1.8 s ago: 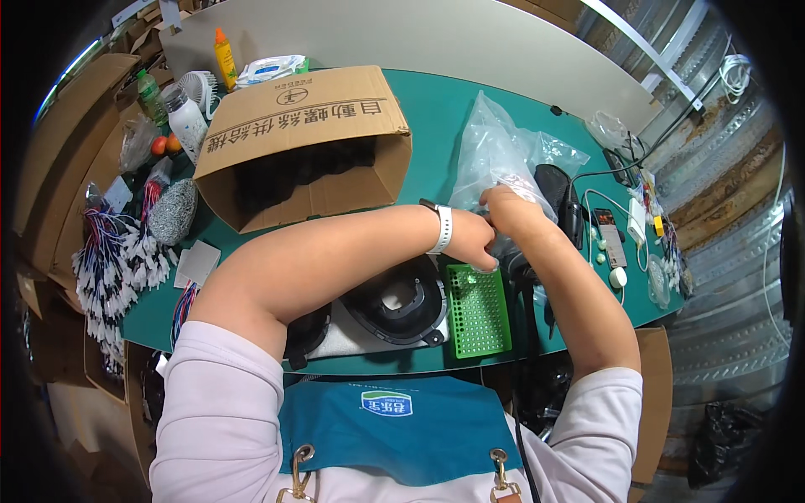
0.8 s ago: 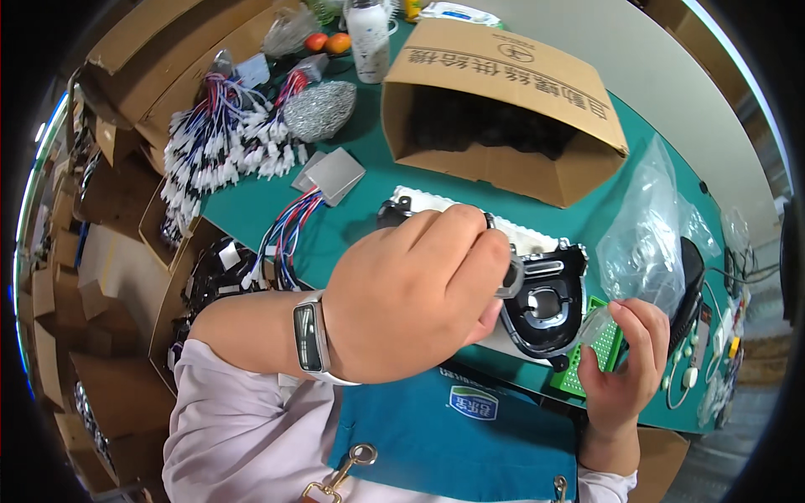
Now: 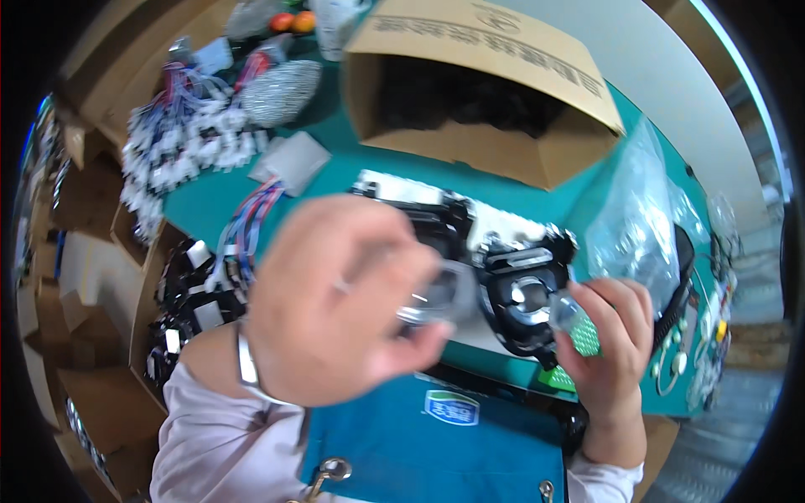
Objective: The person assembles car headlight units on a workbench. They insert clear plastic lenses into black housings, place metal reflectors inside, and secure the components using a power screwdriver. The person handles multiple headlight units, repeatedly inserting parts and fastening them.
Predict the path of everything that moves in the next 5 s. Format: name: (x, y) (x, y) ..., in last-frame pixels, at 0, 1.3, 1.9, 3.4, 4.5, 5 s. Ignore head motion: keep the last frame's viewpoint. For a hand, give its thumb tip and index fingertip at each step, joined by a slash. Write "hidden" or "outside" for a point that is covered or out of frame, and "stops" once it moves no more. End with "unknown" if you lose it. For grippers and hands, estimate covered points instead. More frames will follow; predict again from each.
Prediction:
clear plastic lens: (443, 293) (384, 265) (401, 261) stops
clear plastic lens: (565, 311) (533, 292) (536, 292) (530, 293) stops
black lens retaining ring: hidden hidden hidden hidden (435, 119) (308, 338)
black lens retaining ring: hidden hidden hidden hidden (540, 139) (617, 294)
left hand: (417, 319)/(424, 256) (371, 282)/(380, 244) (440, 343)/(487, 268) (369, 320)/(367, 252) (437, 128)/(430, 116) (322, 365)/(343, 302)
right hand: (569, 329)/(580, 287) (547, 328)/(550, 272) (679, 316)/(692, 324) (561, 315)/(556, 281) (547, 162)/(545, 147) (611, 326)/(626, 271)

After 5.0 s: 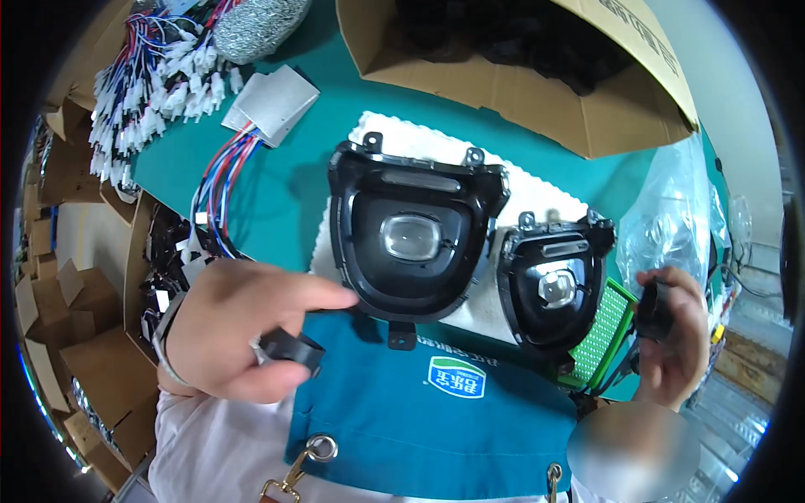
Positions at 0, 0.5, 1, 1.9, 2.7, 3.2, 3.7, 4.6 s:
black lens retaining ring: (292, 350) (286, 342) (282, 336) (550, 264) (520, 333) (397, 370) (422, 242) (400, 208)
black lens retaining ring: (654, 309) (612, 300) (560, 291) hidden hidden (561, 292) stops
left hand: (311, 384)/(334, 297) (318, 326)/(378, 248) (282, 359)/(328, 282) (558, 307)/(568, 237) (443, 327)/(552, 253) (398, 395)/(390, 318) (369, 327)/(364, 292) (351, 316)/(366, 293)
right hand: (637, 339)/(670, 290) (598, 329)/(624, 312) (588, 316)/(594, 305) (596, 343)/(630, 260) (556, 297)/(523, 330) (452, 395)/(432, 372) (474, 284)/(467, 260) (619, 288)/(651, 243)

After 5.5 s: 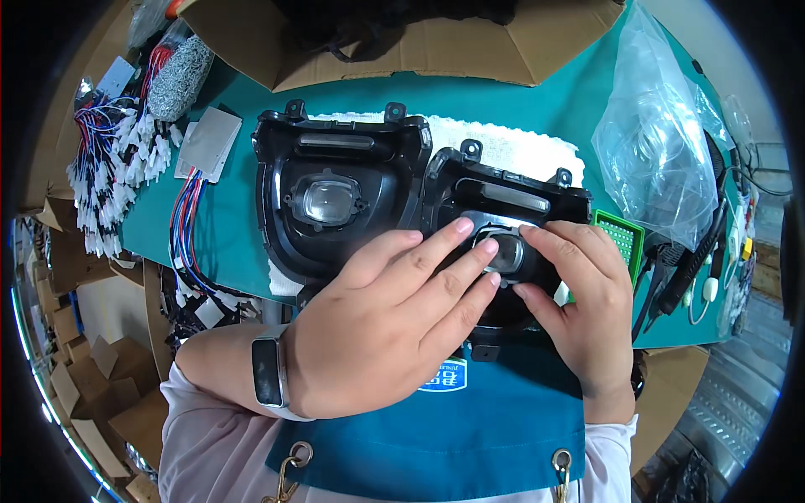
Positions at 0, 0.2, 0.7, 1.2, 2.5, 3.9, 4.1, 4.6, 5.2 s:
metal plate with wires: hidden hidden (213, 147) (212, 143) hidden (169, 169) (179, 152) (114, 277) (135, 272)
black power screwdriver: (686, 270) (686, 270) (686, 270) (686, 270) (692, 262) (706, 248) (706, 251) hidden hidden
left hand: (429, 336)/(481, 284) (423, 352)/(478, 295) (203, 200)/(213, 130) (201, 190)/(227, 114) unknown
right hand: (532, 288)/(537, 231) (524, 297)/(537, 230) (667, 292)/(684, 277) (557, 302)/(584, 236) (684, 278)/(702, 264) (698, 247)/(717, 238) (699, 249)/(717, 238) (701, 258)/(720, 247) (711, 273)/(721, 265)

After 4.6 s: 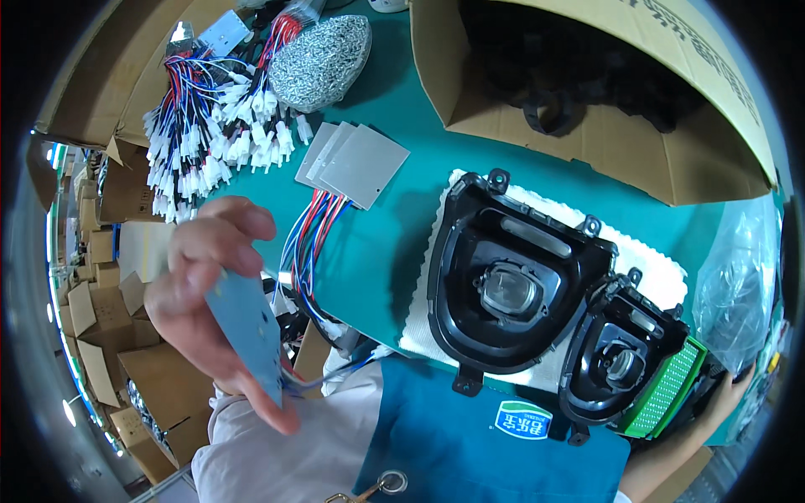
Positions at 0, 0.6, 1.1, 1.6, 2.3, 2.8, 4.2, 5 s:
black headlight housing: (620, 356) (620, 356) (620, 356) (620, 356) (620, 356) (632, 349) (627, 381) (608, 396)
metal plate with wires: (248, 329) (293, 337) (607, 437) (599, 427) (639, 375) (627, 345) (622, 381) (609, 387)
black power screwdriver: hidden hidden hidden (712, 490) (707, 490) hidden hidden (690, 497)
left hand: (300, 442)/(191, 284) (306, 464)/(254, 276) (558, 467)/(644, 396) (561, 470)/(618, 394) (598, 403)/(681, 333) (605, 366)/(646, 313) (608, 393)/(644, 347) (570, 407)/(626, 357)
right hand: (735, 366)/(753, 358) (738, 381)/(748, 374) unknown

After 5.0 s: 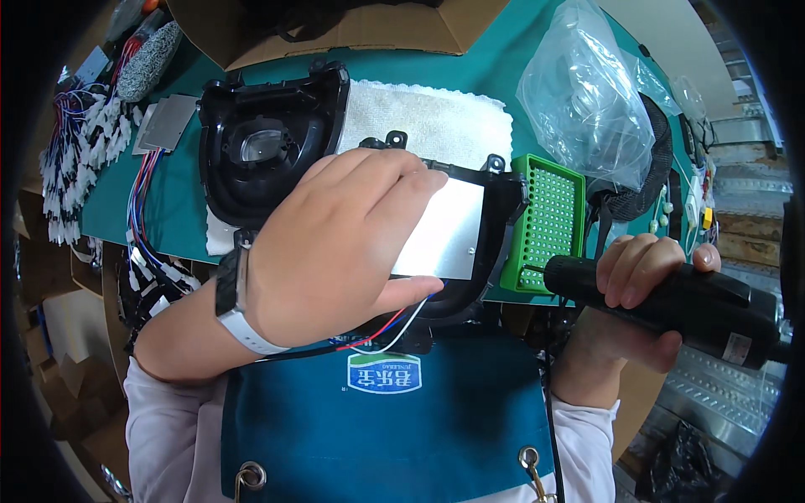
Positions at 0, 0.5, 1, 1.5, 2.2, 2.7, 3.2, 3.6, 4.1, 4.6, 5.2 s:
black headlight housing: (450, 245) (472, 249) (471, 246) (459, 239) (451, 243) (455, 228) (455, 228) (455, 228) (455, 228) (455, 247) (457, 247)
metal plate with wires: (440, 230) (468, 247) (473, 258) (479, 253) (463, 270) (477, 239) (477, 239) (477, 239) (473, 248) (470, 256) (476, 258)
black power screwdriver: (667, 306) (658, 319) (685, 357) (606, 339) (676, 361) (673, 372) (684, 371) (689, 361) (696, 354) (624, 345) (553, 326)
left hand: (414, 281)/(437, 182) (457, 294)/(473, 193) (456, 300)/(469, 204) (467, 288)/(473, 203) (476, 317)/(482, 223) (456, 298)/(468, 277) (460, 315)/(472, 292) (464, 332)/(490, 308) (459, 336)/(496, 275) (454, 292)/(462, 202) (454, 298)/(472, 204)
right hand: (675, 362)/(707, 239) (658, 345)/(712, 244) (711, 455)/(772, 364) (658, 485)/(776, 313) unknown

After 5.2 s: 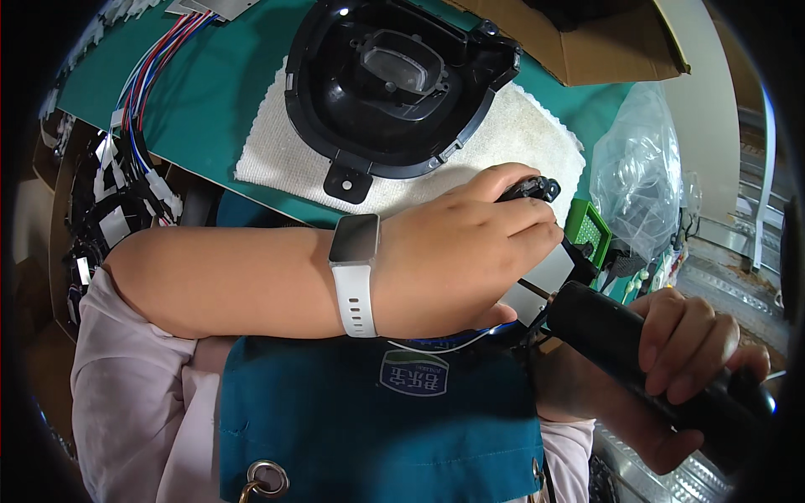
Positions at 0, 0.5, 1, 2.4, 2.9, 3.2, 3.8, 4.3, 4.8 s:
black headlight housing: (535, 267) (532, 266) (546, 281) hidden (530, 334) (534, 283) (508, 216) stops
metal plate with wires: (538, 279) (537, 279) (543, 290) hidden (534, 357) (546, 292) (528, 226) stops
black power screwdriver: (654, 362) (664, 367) (684, 441) (623, 340) (667, 345) (645, 366) (652, 365) (640, 348) (646, 385)
right hand: (667, 469)/(751, 372) (654, 460)/(748, 362) (681, 502)/(733, 460) (641, 334)/(642, 315) (658, 336)/(680, 297) (648, 374)/(678, 324) (650, 379)/(684, 321) (651, 369)/(675, 314) (652, 419)/(693, 372)

